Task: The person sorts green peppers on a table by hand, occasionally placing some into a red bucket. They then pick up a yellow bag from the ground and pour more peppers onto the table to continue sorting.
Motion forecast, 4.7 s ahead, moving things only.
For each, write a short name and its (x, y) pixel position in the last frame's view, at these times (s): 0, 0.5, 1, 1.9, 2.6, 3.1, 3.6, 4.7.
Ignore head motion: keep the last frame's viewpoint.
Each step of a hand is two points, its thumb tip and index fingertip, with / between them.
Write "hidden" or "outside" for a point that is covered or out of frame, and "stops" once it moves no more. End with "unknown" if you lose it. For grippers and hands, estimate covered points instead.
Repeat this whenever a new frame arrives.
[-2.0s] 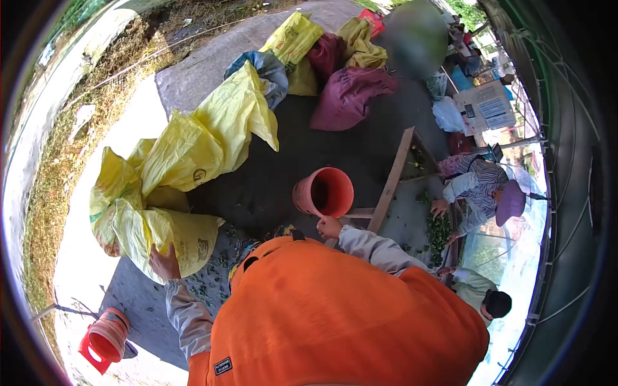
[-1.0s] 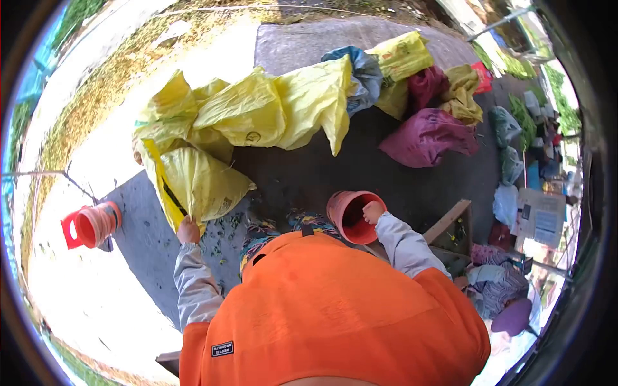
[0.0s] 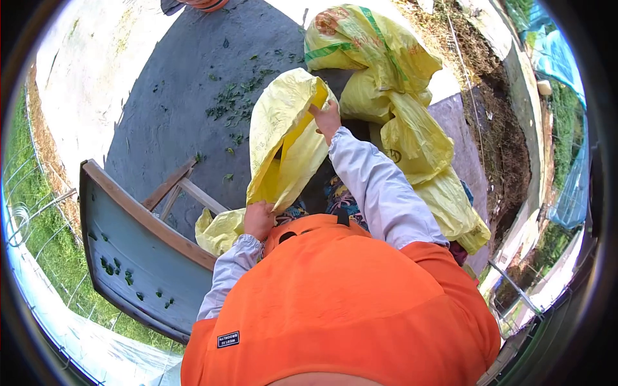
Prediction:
yellow woven sack of peppers: (287, 140) (307, 131) (299, 128) (262, 144) (259, 148) (254, 143) (265, 154) (165, 306)
left hand: (271, 212)/(272, 211) (289, 207)/(287, 196) (282, 172)/(269, 161) (222, 190)/(219, 188) (227, 191)/(228, 195) (230, 192)/(228, 192) (242, 204)/(243, 201) (153, 340)/(151, 336)
right hand: (309, 105)/(329, 100) (328, 71)/(327, 72) (296, 152)/(298, 150) (315, 150)/(317, 151) (283, 86)/(287, 88) (268, 85)/(268, 89) (309, 107)/(302, 109) (260, 221)/(270, 192)

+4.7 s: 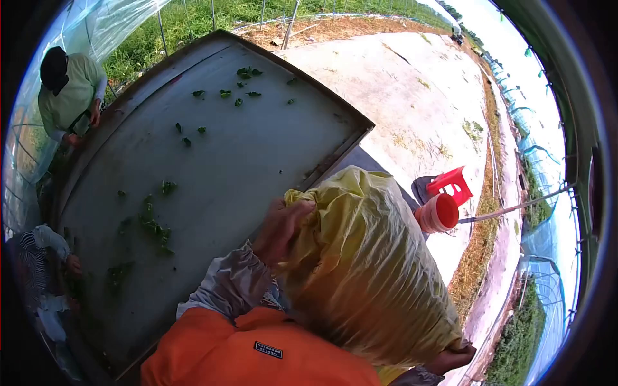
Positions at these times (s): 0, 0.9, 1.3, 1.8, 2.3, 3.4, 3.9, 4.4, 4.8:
yellow woven sack of peppers: (367, 265) (267, 146) (296, 152) (303, 145) (259, 148) (285, 157) (308, 142) (330, 140) (321, 131)
left hand: (311, 205)/(319, 207) (237, 240)/(237, 236) (271, 209)/(264, 206) (273, 222)/(280, 218) (257, 211)/(277, 218) (234, 253)/(236, 253) (268, 249)/(268, 249) (280, 241)/(279, 240) (262, 233)/(260, 231)
right hand: (466, 343)/(463, 342) (422, 150)/(405, 143) (413, 200)/(414, 186) (387, 172)/(394, 145) (365, 145)/(371, 133) (367, 140)/(360, 130) (371, 145)/(364, 143) (373, 159)/(375, 141) (377, 157)/(381, 126)

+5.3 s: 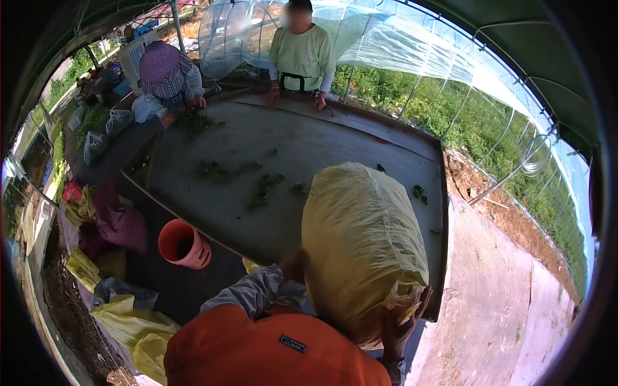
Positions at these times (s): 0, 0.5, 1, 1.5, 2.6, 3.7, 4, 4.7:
left hand: (302, 253)/(305, 257) (305, 247)/(319, 253) (305, 248)/(318, 256) (299, 233)/(297, 232) (333, 157)/(326, 147) (277, 194)/(281, 197) (276, 208)/(280, 210) (293, 209)/(296, 211)
right hand: (383, 309)/(421, 287) (387, 310)/(416, 290) (387, 310)/(408, 295) (385, 312)/(405, 298) (387, 309)/(402, 304) stops

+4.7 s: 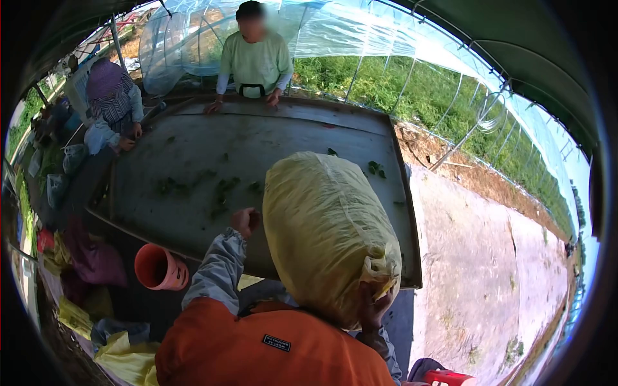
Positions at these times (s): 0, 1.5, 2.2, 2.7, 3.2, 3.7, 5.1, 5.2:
yellow woven sack of peppers: (330, 234) (332, 245) (321, 242) (334, 250) (294, 225) (268, 200) (291, 204) (291, 206)
left hand: (251, 208)/(254, 210) (259, 245)/(263, 249) (265, 235)/(269, 236) (413, 165)/(416, 166) (491, 260)/(492, 259) (492, 260)/(492, 256) (136, 155)/(133, 154) (158, 181)/(159, 180)
right hand: (365, 286)/(375, 279) (362, 288)/(373, 278) (367, 285)/(371, 283) (369, 285)/(379, 276) (366, 289)/(376, 281) (366, 290)/(373, 281) (352, 257)/(367, 250) (352, 261)/(367, 254)

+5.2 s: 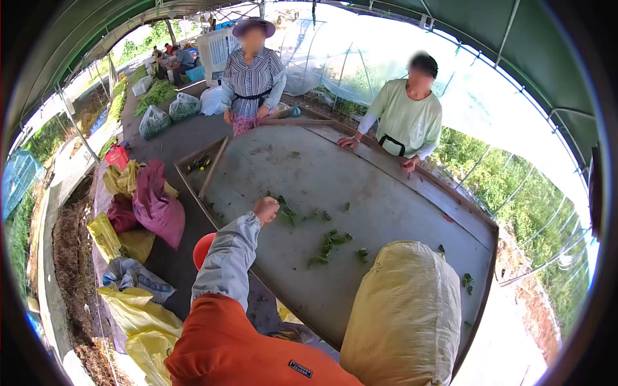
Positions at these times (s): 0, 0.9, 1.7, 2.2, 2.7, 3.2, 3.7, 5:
yellow woven sack of peppers: (403, 314) (410, 365) (411, 354) (410, 338) (412, 340) (412, 337) (412, 331) (423, 323)
left hand: (277, 207)/(278, 206) (324, 342)/(326, 331) (310, 289)/(312, 281) (327, 288)/(327, 283) (339, 292)/(338, 286) (365, 272)/(364, 266) (409, 249)/(404, 232) (439, 255)/(431, 247)
right hand: (422, 384)/(434, 381) outside outside outside outside outside outside outside

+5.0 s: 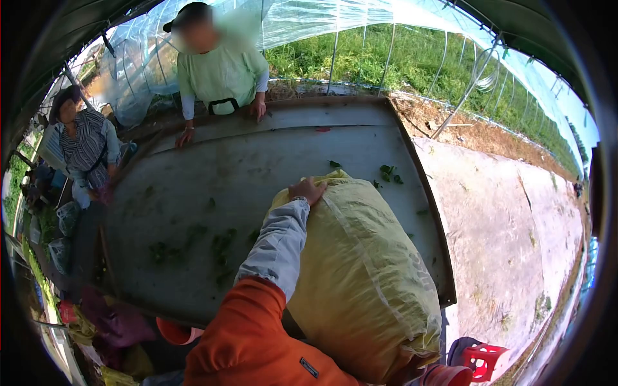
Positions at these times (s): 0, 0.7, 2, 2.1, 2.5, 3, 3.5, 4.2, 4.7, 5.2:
yellow woven sack of peppers: (355, 275) (342, 288) (263, 290) (291, 294) (314, 288) (318, 270) (304, 261) (255, 210) (377, 229) (361, 283)
left hand: (325, 185)/(311, 181) (260, 262)/(251, 257) (256, 273)/(265, 257) (263, 289)/(280, 281) (266, 296)/(290, 294) (275, 297)/(294, 292) (249, 284)/(270, 277) (231, 217)/(263, 205) (256, 267)/(263, 267) (290, 247)/(278, 247)

